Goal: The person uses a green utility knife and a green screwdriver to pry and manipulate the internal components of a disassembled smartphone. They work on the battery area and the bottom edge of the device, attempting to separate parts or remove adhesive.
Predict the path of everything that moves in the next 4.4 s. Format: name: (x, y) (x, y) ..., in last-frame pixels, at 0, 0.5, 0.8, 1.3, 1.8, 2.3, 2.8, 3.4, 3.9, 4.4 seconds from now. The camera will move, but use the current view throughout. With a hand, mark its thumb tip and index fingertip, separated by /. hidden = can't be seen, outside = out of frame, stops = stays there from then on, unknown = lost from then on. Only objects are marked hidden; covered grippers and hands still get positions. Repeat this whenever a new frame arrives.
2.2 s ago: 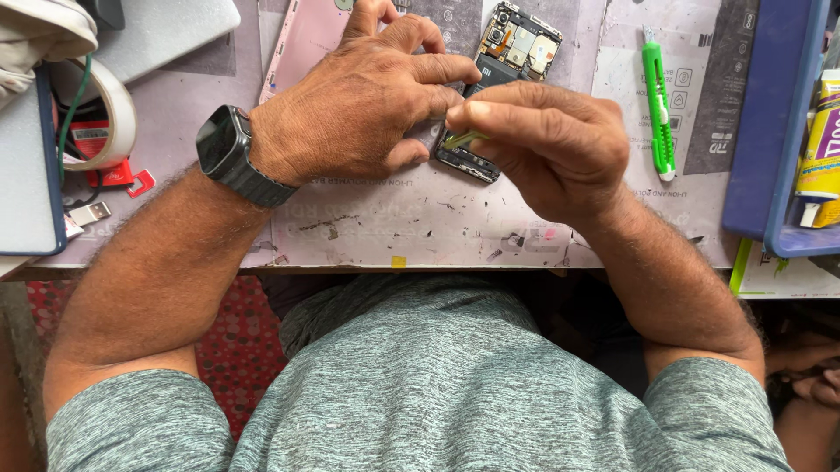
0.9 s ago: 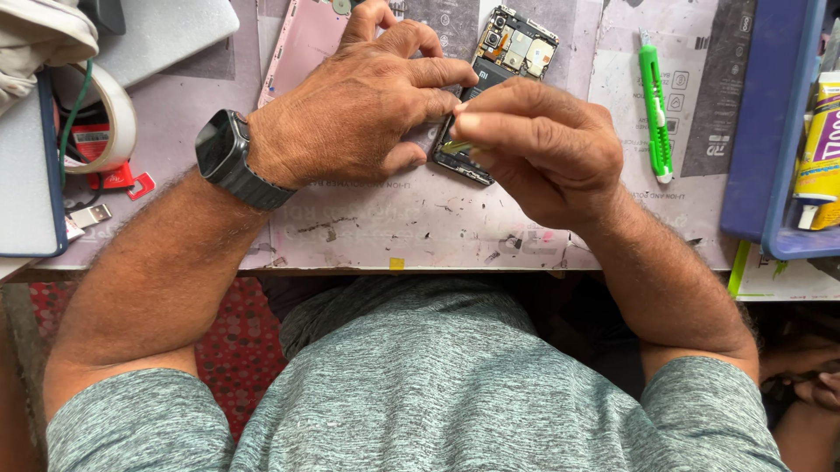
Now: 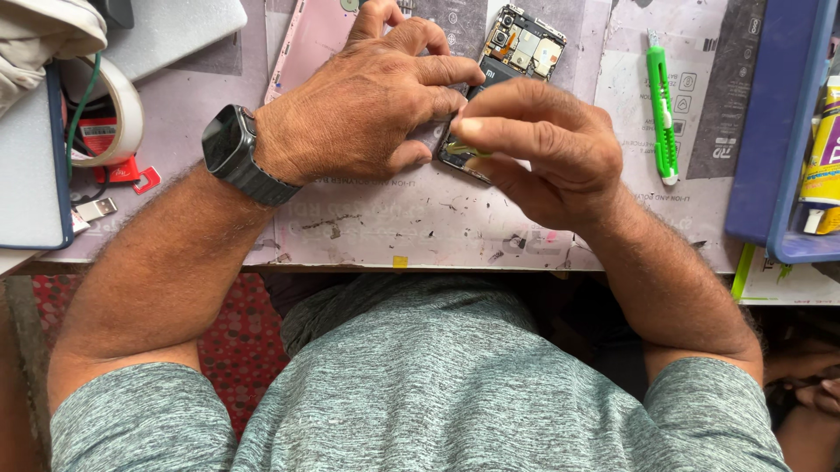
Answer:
green screwdriver: (463, 148) (457, 148) (466, 147) (457, 150) (457, 151) (461, 147) (476, 138) (486, 133) (539, 114) (537, 140)
left hand: (426, 156)/(471, 108) (426, 157)/(465, 111) (427, 157)/(474, 106) (424, 158)/(463, 113) (425, 155)/(464, 111) (430, 153)/(471, 111) (424, 154)/(447, 127) (429, 155)/(452, 132) (376, 102)/(373, 94) (401, 117)/(417, 78)
right hand: (464, 171)/(463, 134) (467, 158)/(467, 136) (470, 156)/(466, 134) (469, 160)/(466, 138) (469, 158)/(467, 136) (470, 154)/(469, 129) (482, 144)/(487, 115) (492, 142)/(507, 107) (550, 133)/(578, 71) (534, 159)/(570, 105)

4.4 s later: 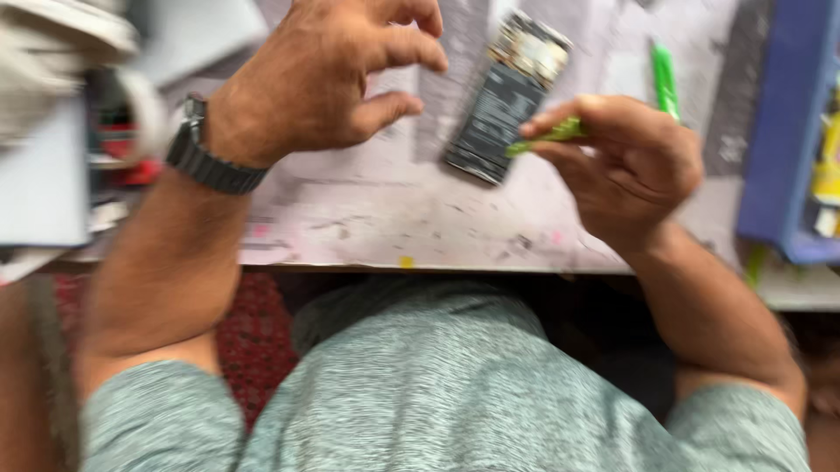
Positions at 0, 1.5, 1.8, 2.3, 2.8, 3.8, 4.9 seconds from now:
green screwdriver: (551, 135) (522, 148) (510, 157) (487, 166) (486, 164) (491, 161) (493, 165)
disassembled smartphone: (507, 100) (507, 93) (504, 93) (504, 91) (507, 93) (526, 80) (529, 94)
left hand: (414, 112)/(431, 72) (447, 157)/(470, 134) (440, 158)/(461, 135) (443, 160)/(462, 134) (444, 161)/(460, 136) (442, 150)/(463, 125) (439, 161)/(454, 136)
right hand: (547, 154)/(586, 98) (516, 162)/(552, 123) (511, 164)/(535, 136) (506, 180)/(513, 164) (487, 171)/(489, 148) (491, 176)/(502, 154) (496, 178)/(500, 156)

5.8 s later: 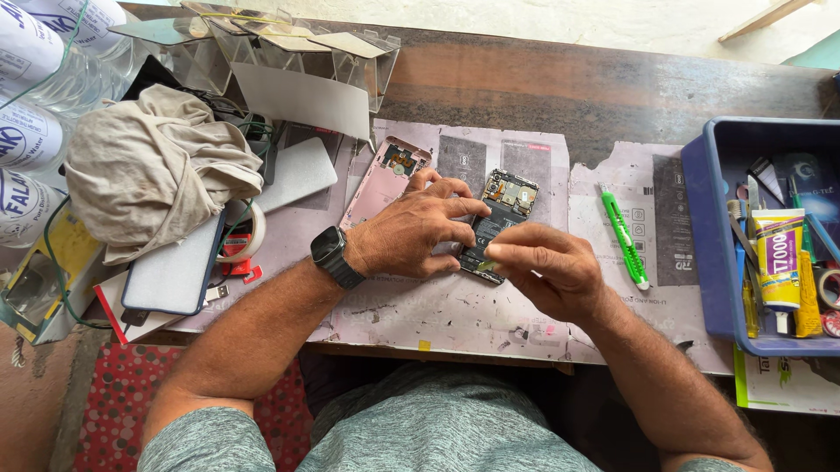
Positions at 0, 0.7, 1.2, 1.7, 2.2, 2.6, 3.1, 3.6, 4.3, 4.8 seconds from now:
green screwdriver: (488, 266) (490, 266) (488, 269) (487, 267) (486, 276) (486, 272) (487, 270) (498, 260) (521, 261) (521, 268)
left hand: (454, 275)/(466, 256) (456, 273)/(470, 257) (455, 274)/(469, 256) (453, 273)/(465, 253) (458, 280)/(472, 260) (459, 282)/(477, 260) (459, 285)/(470, 261) (467, 283)/(470, 274) (413, 226)/(411, 222) (461, 286)/(474, 264)
right hand: (494, 273)/(489, 255) (499, 271)/(491, 254) (499, 274)/(492, 257) (494, 268)/(491, 256) (489, 287)/(489, 266) (491, 276)/(484, 258) (498, 271)/(492, 253) (509, 267)/(512, 238) (515, 269)/(530, 235) (513, 278)/(531, 250)

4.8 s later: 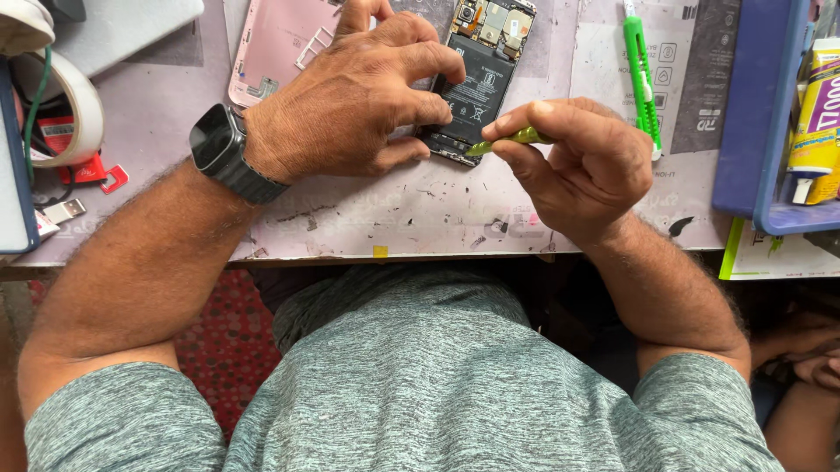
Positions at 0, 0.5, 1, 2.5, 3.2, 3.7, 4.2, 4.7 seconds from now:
green screwdriver: (514, 138) (508, 137) (500, 167) (470, 158) stops
right hand: (499, 151)/(536, 111) (498, 147)/(532, 106) (485, 174)/(511, 145) (477, 178)/(477, 156) (474, 184)/(475, 155) (482, 176)/(482, 160) (482, 179)/(476, 168) (480, 172)/(474, 160)

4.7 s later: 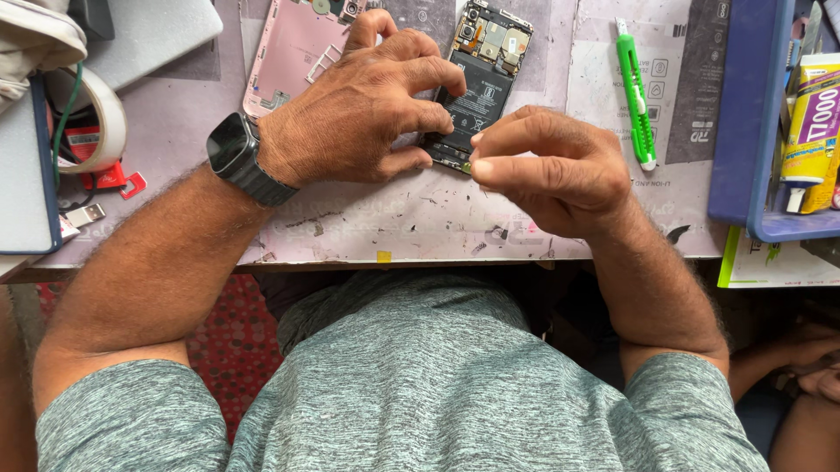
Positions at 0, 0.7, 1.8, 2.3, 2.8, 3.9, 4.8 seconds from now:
green screwdriver: (469, 167) (472, 168) (482, 165) (486, 158) (490, 155) (504, 149) (544, 139)
left hand: (425, 168)/(443, 140) (426, 170)/(444, 140) (425, 169)/(443, 139) (425, 169)/(445, 138) (426, 172)/(444, 140) (444, 190)/(444, 168) (374, 107)/(379, 89)
right hand: (482, 177)/(476, 165) (488, 172)/(480, 167) (480, 184)/(479, 153) (489, 167)/(487, 135) (489, 162)/(499, 126) (510, 163)/(534, 118) (546, 151)/(582, 100)

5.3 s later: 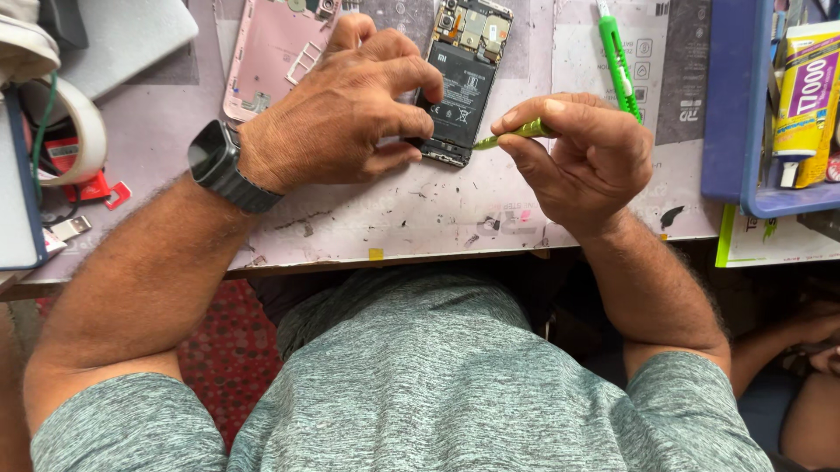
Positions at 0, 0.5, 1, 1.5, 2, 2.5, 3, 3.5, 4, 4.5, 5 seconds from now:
green screwdriver: (517, 134) (518, 145) (513, 171) (486, 168) (479, 168) (483, 162) (495, 160) (492, 150) (488, 139) (485, 129) (487, 122)
disassembled smartphone: (466, 83) (470, 82) (465, 84) (460, 83) (462, 80) (462, 81) (464, 80) (469, 70) (472, 57) (449, 55) (442, 51)
left hand: (416, 156)/(418, 144) (417, 159)/(416, 148) (413, 162)/(412, 149) (412, 158)/(415, 146) (412, 156)/(414, 146) (413, 154)/(415, 145) (414, 155)/(416, 146) (420, 154)/(419, 142) (446, 149)/(454, 113) (443, 144)/(433, 102) (417, 139)/(413, 106)
right hand: (507, 145)/(551, 108) (505, 156)/(547, 119) (503, 174)/(522, 150) (492, 195)/(504, 166) (486, 192)/(488, 177) (488, 185)/(492, 158) (487, 184)/(491, 148) (478, 181)/(481, 158) (470, 140)/(462, 115) (479, 144)/(470, 113) (491, 123)/(484, 100)

